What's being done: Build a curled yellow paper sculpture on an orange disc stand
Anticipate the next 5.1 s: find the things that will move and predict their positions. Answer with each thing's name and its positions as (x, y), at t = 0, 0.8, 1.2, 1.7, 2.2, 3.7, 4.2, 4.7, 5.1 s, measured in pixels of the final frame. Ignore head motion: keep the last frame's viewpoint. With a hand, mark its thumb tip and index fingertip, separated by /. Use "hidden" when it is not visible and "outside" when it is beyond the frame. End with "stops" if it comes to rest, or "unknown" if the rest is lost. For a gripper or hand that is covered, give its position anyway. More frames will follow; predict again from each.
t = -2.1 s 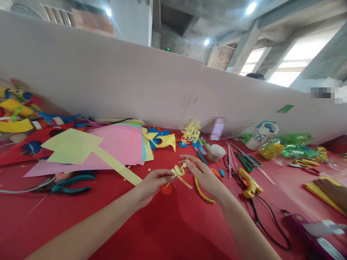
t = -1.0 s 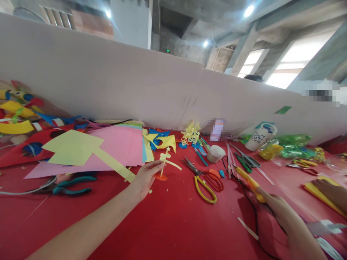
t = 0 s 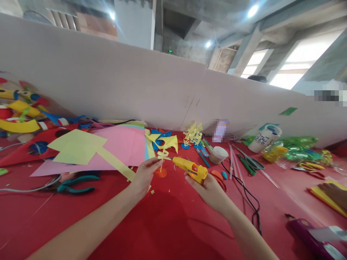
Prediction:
yellow hot glue gun: (191, 169) (190, 173) (189, 173) (189, 173) (190, 173) (192, 173) (192, 173) (269, 174) (266, 183)
right hand: (187, 176)/(184, 173) (184, 179)/(181, 173) (185, 179)/(185, 175) (185, 180)/(185, 178) (186, 179)/(185, 177) (186, 179)/(185, 175) (187, 179)/(186, 176) (254, 177)/(245, 180) unknown

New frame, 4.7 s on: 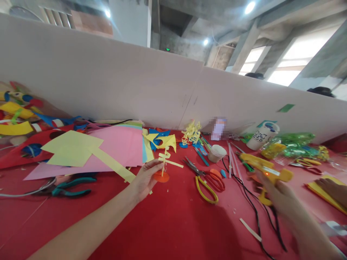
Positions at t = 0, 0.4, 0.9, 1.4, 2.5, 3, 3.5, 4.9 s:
curled yellow paper sculpture on orange disc stand: (164, 164) (165, 166) (165, 168) (168, 169) (170, 172) (171, 167) (169, 167) (173, 170)
yellow hot glue gun: (266, 172) (263, 181) (260, 195) stops
left hand: (164, 165)/(161, 161) (165, 166)/(163, 161) (165, 168)/(161, 162) (167, 171)/(163, 166) (166, 166)/(164, 157) (171, 174)/(167, 165) (166, 175)/(162, 169) (172, 177)/(169, 169)

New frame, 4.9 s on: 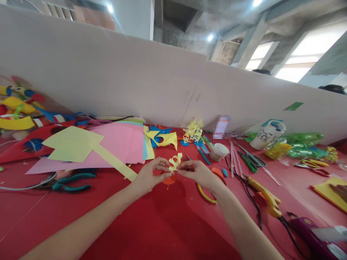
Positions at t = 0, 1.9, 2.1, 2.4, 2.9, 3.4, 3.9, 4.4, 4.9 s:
curled yellow paper sculpture on orange disc stand: (173, 168) (164, 156) stops
yellow hot glue gun: (266, 196) hidden (262, 192) (291, 179) (196, 172) (185, 169) (186, 170) (189, 170) (190, 170)
left hand: (172, 174)/(170, 167) (164, 164)/(165, 160) (165, 165)/(165, 161) (165, 164)/(164, 162) (163, 163)/(162, 160) (165, 165)/(165, 162) stops

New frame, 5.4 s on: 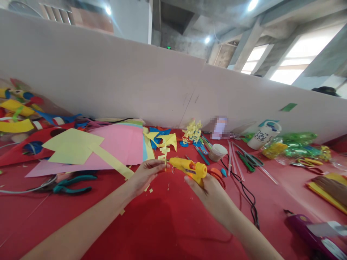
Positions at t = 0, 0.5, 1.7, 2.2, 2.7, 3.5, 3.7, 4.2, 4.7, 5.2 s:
curled yellow paper sculpture on orange disc stand: (165, 157) (165, 157) (164, 159) (165, 160) (169, 162) (169, 165) (170, 166) (170, 166) (165, 161) (170, 165)
yellow hot glue gun: (191, 170) (191, 170) hidden (250, 185) stops
left hand: (166, 166)/(166, 163) (166, 166)/(165, 163) (165, 166)/(165, 164) (166, 168)/(167, 166) (170, 173)/(170, 169) (169, 173)/(170, 171) (168, 173)/(171, 171) (170, 174)/(170, 169) (167, 168)/(166, 165) (168, 170)/(168, 168)

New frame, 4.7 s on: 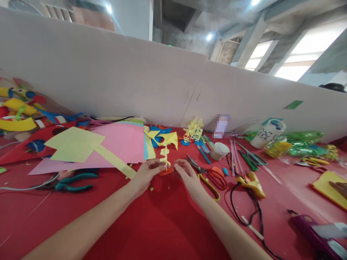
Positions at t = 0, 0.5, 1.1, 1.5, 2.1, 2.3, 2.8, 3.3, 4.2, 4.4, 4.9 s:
curled yellow paper sculpture on orange disc stand: (165, 160) (170, 164) (172, 163) (172, 162) (170, 164) (168, 164) (170, 162) (172, 162) (167, 164) stops
left hand: (167, 166)/(167, 163) (169, 168)/(169, 166) (170, 170)/(172, 169) (164, 158)/(165, 153) (166, 160)/(164, 155) (173, 168)/(164, 153) (166, 160)/(161, 151) (166, 161)/(167, 156) (169, 165)/(170, 161) (166, 166)/(168, 155) (166, 161)/(169, 156)
right hand: (175, 166)/(176, 164) (170, 172)/(169, 169) (170, 173)/(170, 171) (171, 171)/(171, 170) (170, 172)/(170, 172) (171, 173)/(170, 173) (172, 171)/(170, 171) (170, 172)/(170, 173) (172, 174)/(169, 174) (172, 173)/(170, 173) (170, 175)/(168, 175)

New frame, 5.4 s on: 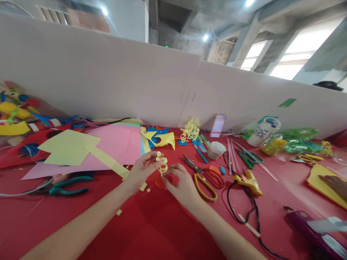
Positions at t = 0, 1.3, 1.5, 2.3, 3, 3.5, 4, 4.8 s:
curled yellow paper sculpture on orange disc stand: (162, 168) (164, 167) (163, 168) (165, 172) (173, 159) (168, 162) (169, 164) (171, 166)
left hand: (162, 162)/(162, 156) (158, 161)/(160, 152) (158, 161)/(161, 152) (161, 164)/(163, 161) (165, 166)/(166, 166) (169, 169)/(167, 170) (170, 172)/(171, 172) (167, 171)/(168, 171)
right hand: (165, 178)/(163, 178) (166, 176)/(165, 177) (165, 177)/(164, 178) (165, 184)/(165, 184) (171, 167)/(171, 168) (170, 171)/(169, 173) (182, 158)/(182, 157) (179, 161)/(180, 159)

